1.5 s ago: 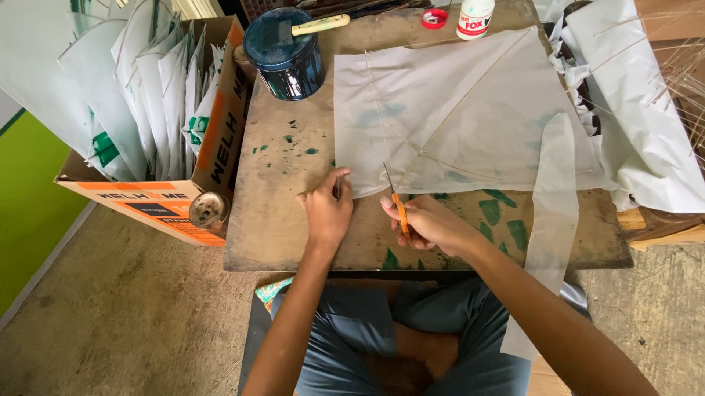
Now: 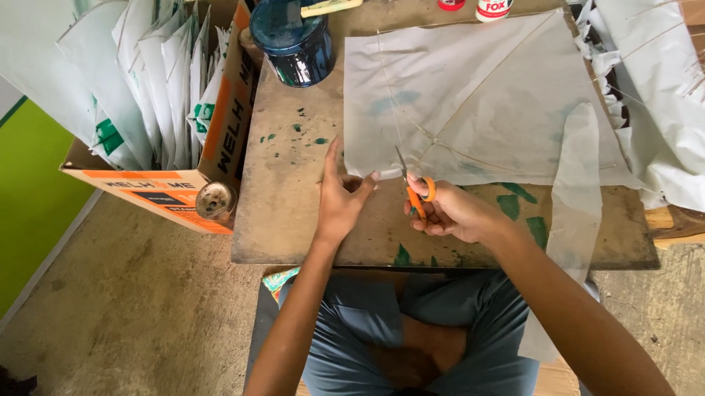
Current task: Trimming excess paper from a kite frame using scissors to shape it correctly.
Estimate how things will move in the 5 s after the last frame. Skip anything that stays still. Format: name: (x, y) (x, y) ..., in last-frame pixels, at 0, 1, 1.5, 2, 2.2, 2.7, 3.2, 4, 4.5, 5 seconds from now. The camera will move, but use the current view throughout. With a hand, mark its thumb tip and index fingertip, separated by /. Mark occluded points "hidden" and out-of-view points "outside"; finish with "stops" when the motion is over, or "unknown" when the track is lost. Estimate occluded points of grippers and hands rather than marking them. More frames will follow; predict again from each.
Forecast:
orange-handled scissors: (414, 191) (405, 195) (404, 194) (405, 189) (406, 189) (403, 188) (475, 207) (496, 127) (485, 135) (488, 138)
white paper kite with bamboo frame: (468, 108) (467, 109) (469, 109) (466, 107) (466, 107) (465, 108) (471, 108) (468, 108) (459, 123) (455, 127)
left hand: (373, 178)/(337, 141) (378, 191)/(347, 141) (375, 191)/(348, 143) (374, 188)/(346, 144) (372, 187)/(344, 144) (373, 189)/(347, 145) (353, 174)/(334, 148) (414, 211)/(411, 168) (412, 223)/(420, 202) (411, 234)/(412, 221)
right hand: (409, 175)/(400, 203) (389, 187)/(400, 218) (389, 188)/(401, 218) (393, 180)/(402, 211) (394, 180)/(403, 211) (392, 184)/(401, 211) (486, 198)/(467, 236) (475, 139)/(481, 116) (460, 154)/(470, 124) (467, 157)/(479, 126)

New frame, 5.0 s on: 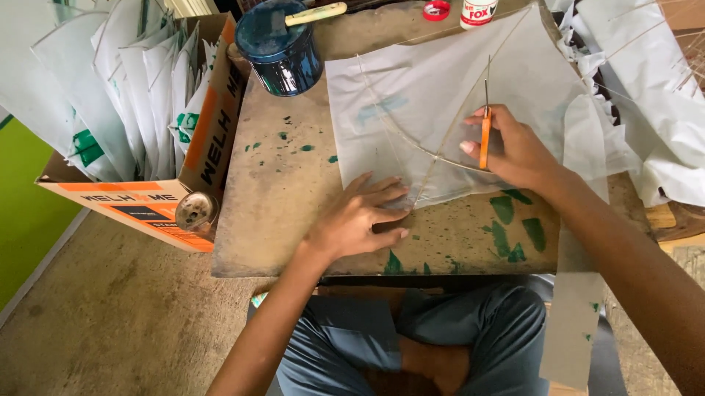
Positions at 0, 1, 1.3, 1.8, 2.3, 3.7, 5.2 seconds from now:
orange-handled scissors: (485, 128) (479, 204) (463, 156) (473, 99) (483, 87) (457, 198) (421, 185)
white paper kite with bamboo frame: (449, 116) (453, 118) (454, 115) (461, 117) (464, 112) (459, 105) (455, 102)
left hand: (405, 233)/(406, 218) (398, 217)/(395, 217) (398, 211)/(395, 201) (414, 170)/(401, 135) (409, 149)/(402, 118) (397, 207)/(391, 192) (388, 175)/(388, 176)
right hand: (463, 148)/(475, 116) (496, 178)/(484, 241) (481, 147)/(444, 175) (447, 107)/(453, 97) (454, 91)/(464, 84) (458, 180)/(467, 228) (412, 177)/(426, 210)

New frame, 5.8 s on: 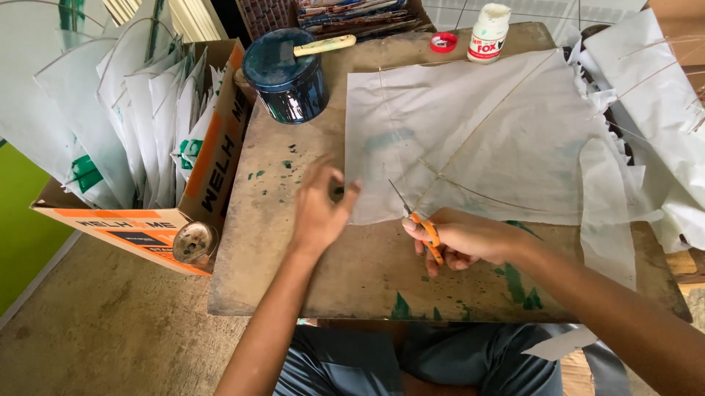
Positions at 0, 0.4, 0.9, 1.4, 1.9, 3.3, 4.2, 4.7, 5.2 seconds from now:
orange-handled scissors: (421, 224) (423, 227) (421, 230) (423, 226) (422, 226) (424, 223) (426, 221) (427, 224) (437, 231)
left hand: (359, 182)/(345, 184) (359, 197)/(347, 166) (368, 200)/(375, 185) (367, 201)/(374, 183) (366, 202)/(373, 184) (367, 210)/(375, 186) (371, 213)/(377, 189) (370, 213)/(375, 190) (376, 216)/(379, 194)
right hand: (405, 224)/(421, 252) (408, 223)/(425, 254) (404, 221)/(418, 258) (413, 213)/(419, 253) (406, 220)/(422, 256) (414, 209)/(424, 252) (413, 209)/(425, 251) (413, 212)/(427, 254) (438, 207)/(435, 260)

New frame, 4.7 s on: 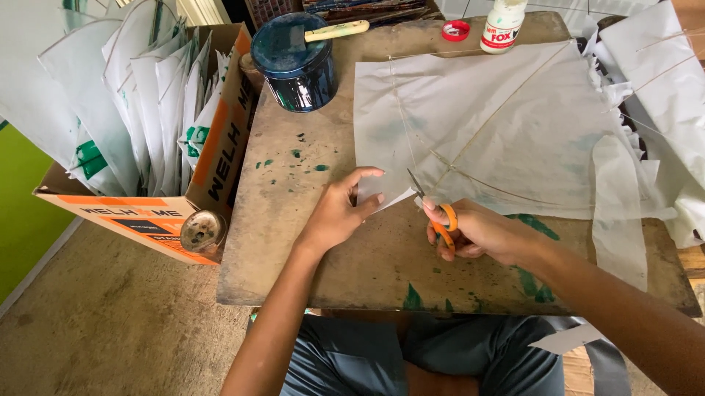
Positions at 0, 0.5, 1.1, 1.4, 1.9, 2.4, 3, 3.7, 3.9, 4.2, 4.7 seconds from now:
left hand: (378, 201)/(383, 178) (384, 204)/(387, 181) (378, 216)/(390, 195) (375, 218)/(389, 195) (375, 215)/(387, 190) (376, 217)/(386, 194) (379, 217)/(388, 194) (379, 220)/(390, 196) (379, 220)/(390, 195) (377, 219)/(387, 195) (383, 215)/(368, 164)
right hand: (422, 200)/(434, 243) (448, 196)/(441, 249) (428, 202)/(420, 241) (417, 204)/(418, 244) (418, 204)/(425, 244) (415, 206)/(429, 249) (422, 189)/(427, 234) stops

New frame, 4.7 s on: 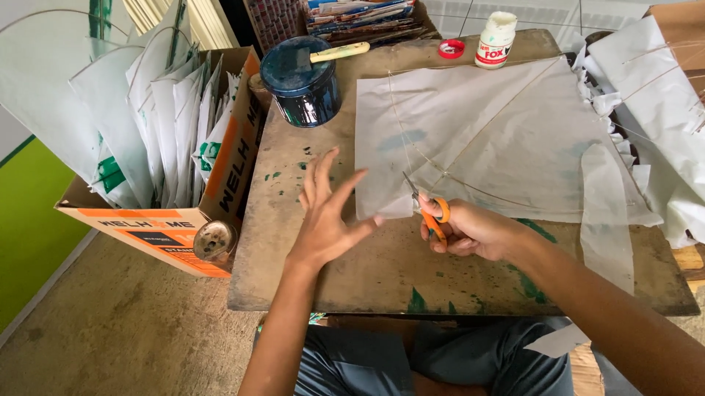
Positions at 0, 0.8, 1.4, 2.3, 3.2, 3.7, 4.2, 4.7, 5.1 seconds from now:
left hand: (385, 219)/(370, 172) (383, 187)/(380, 178) (392, 208)/(375, 177) (395, 211)/(376, 176) stops
right hand: (417, 193)/(426, 234) (418, 195)/(427, 236) (416, 194)/(422, 234) (414, 197)/(424, 237) (409, 192)/(420, 231) (399, 198)/(417, 234) (397, 200)/(414, 237) (398, 193)/(411, 229) (400, 198)/(416, 230)

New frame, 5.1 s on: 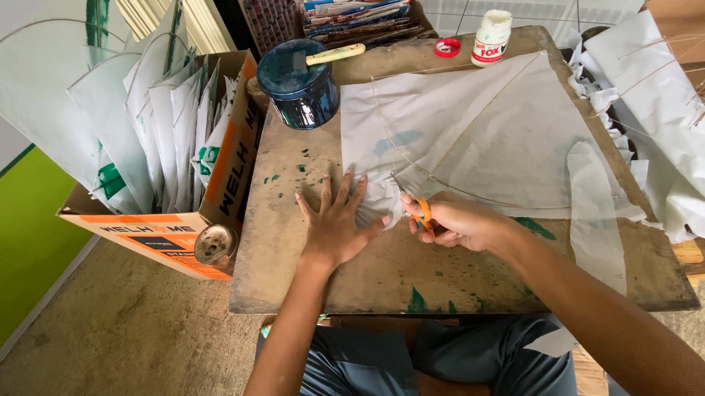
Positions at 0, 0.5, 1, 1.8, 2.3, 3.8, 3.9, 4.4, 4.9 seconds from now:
orange-handled scissors: (416, 207) (466, 222) (471, 147) (508, 143) (488, 148) (484, 208) (484, 211) (482, 205) (483, 211)
white paper kite with bamboo frame: (456, 137) (459, 141) (459, 141) (467, 150) (478, 147) (486, 140) stops
left hand: (390, 216)/(364, 180) (378, 205)/(360, 184) (389, 203)/(384, 172) (421, 203)/(423, 178) (440, 197)/(441, 173) (425, 246)/(423, 198) (419, 238)/(409, 209) (420, 245)/(410, 224) (423, 245)/(414, 226)
right hand: (396, 199)/(414, 231) (461, 204)/(451, 247) (448, 163)/(461, 136) (484, 166)/(495, 126) (462, 167)/(475, 132) (488, 198)/(494, 244) (486, 203)/(497, 247) (481, 194)/(494, 239) (485, 199)/(490, 246)

